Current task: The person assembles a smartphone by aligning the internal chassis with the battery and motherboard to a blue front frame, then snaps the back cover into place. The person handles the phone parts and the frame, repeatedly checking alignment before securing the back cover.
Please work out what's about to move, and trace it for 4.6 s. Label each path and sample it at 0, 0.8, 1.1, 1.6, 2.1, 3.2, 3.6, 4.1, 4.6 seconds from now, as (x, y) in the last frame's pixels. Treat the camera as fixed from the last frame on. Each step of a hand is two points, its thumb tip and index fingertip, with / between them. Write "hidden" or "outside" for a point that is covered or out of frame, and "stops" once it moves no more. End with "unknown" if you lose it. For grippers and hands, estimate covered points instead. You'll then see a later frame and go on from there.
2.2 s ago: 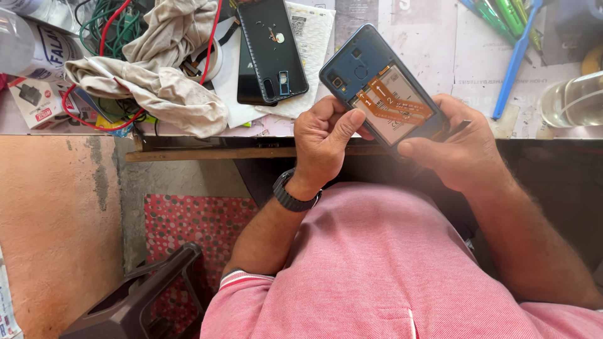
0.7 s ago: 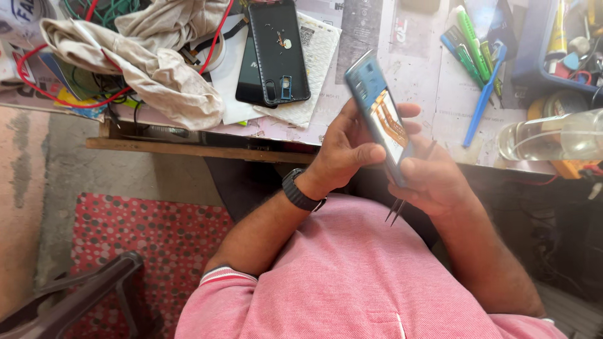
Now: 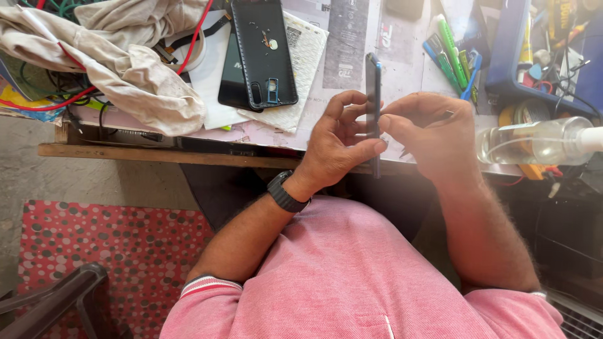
smartphone with exposed battery and motherboard: (373, 113) (380, 111) (379, 111) (377, 105) (381, 101) stops
left hand: (381, 147)/(368, 99) (392, 150)/(371, 101) (392, 151)/(367, 98) (390, 146)/(366, 99) (392, 144)/(367, 98) (393, 141)/(367, 95) unknown
right hand: (386, 120)/(385, 112) (398, 121)/(395, 116) (397, 120)/(394, 117) (400, 120)/(396, 115) (405, 116)/(402, 113) (405, 114)/(403, 108) (404, 113)/(402, 109) stops

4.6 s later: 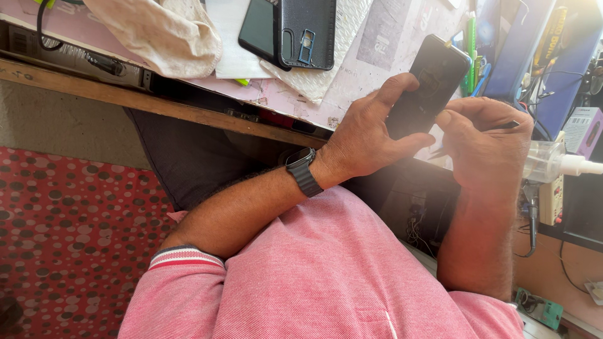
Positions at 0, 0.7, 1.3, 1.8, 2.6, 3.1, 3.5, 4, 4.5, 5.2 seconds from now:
smartphone with exposed battery and motherboard: (429, 89) (421, 86) (407, 87) (386, 60) (393, 64) (400, 69) (396, 68) (422, 79) (423, 84) (417, 87)
blue phone frame: hidden hidden (406, 83) (385, 54) (393, 58) (400, 63) (396, 63) (422, 73) (423, 78) (417, 82)
left hand: (427, 139)/(417, 81) (429, 132)/(409, 71) (406, 114)/(407, 62) (344, 37)/(396, 34) (340, 31)/(400, 33) (363, 50)/(400, 51) (355, 43)/(400, 49) (406, 124)/(413, 52) (407, 134)/(417, 58) (400, 131)/(412, 59)
right hand: (443, 112)/(443, 107) (422, 157)/(426, 125) (394, 155)/(413, 117) (372, 129)/(418, 94) (374, 131)/(442, 89) (374, 137)/(444, 86) (368, 133)/(430, 81) (400, 142)/(448, 92) (401, 144)/(443, 96) (396, 146)/(439, 99)

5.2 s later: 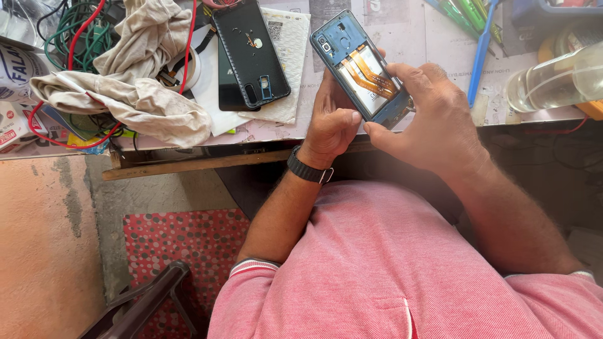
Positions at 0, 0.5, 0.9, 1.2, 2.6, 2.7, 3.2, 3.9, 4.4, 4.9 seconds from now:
smartphone with exposed battery and motherboard: (363, 72) (367, 72) (369, 73) (369, 74) (371, 78) (372, 78) (371, 79) (364, 81) (331, 87) (331, 72)
blue phone frame: (360, 68) (362, 68) (363, 69) (363, 70) (369, 74) (370, 74) (369, 76) (413, 30) (392, 49) (396, 50)
left hand: (359, 116)/(358, 48) (362, 115)/(362, 49) (363, 115)/(362, 48) (363, 113)/(359, 45) (358, 107)/(335, 25) (360, 107)/(332, 23) (355, 102)/(342, 30) (351, 103)/(345, 36) (318, 108)/(314, 41) (324, 101)/(310, 32)
right hand: (374, 127)/(389, 69) (378, 126)/(395, 69) (376, 126)/(396, 70) (375, 127)/(395, 71) (379, 136)/(397, 78) (380, 136)/(398, 79) (381, 138)/(398, 80) (413, 100)/(440, 46) (414, 69)/(434, 47) (349, 135)/(353, 65)

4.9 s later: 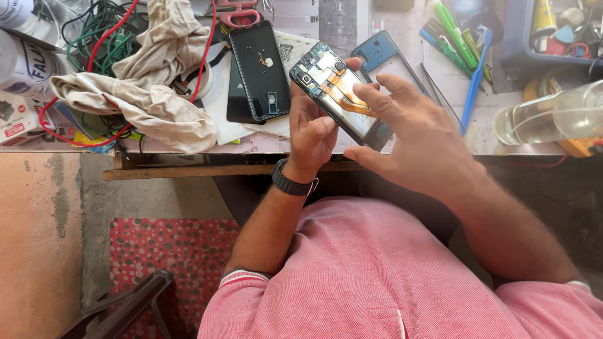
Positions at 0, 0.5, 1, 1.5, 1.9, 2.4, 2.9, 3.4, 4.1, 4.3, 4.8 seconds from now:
smartphone with exposed battery and motherboard: (341, 96) (347, 85) (389, 66) (386, 70) (396, 73) (411, 74) (406, 75) (421, 77) (429, 94) (431, 95) (441, 79)
left hand: (332, 121)/(323, 58) (345, 115)/(321, 55) (332, 117)/(327, 69) (314, 121)/(317, 104) (317, 118)/(314, 104) (308, 111)/(304, 99) (304, 113)/(306, 104) (302, 112)/(306, 107) (347, 151)/(340, 145) (348, 151)/(340, 146) (348, 134)/(347, 128)
right hand: (354, 155)/(361, 91) (364, 130)/(360, 79) (437, 81)/(374, 81) (430, 87)/(375, 93) (439, 87)/(386, 94) (454, 94)/(392, 92) (453, 99)/(391, 91) (460, 105)/(405, 87) (465, 107)/(415, 95) (468, 109)/(419, 94) (470, 102)/(427, 91)

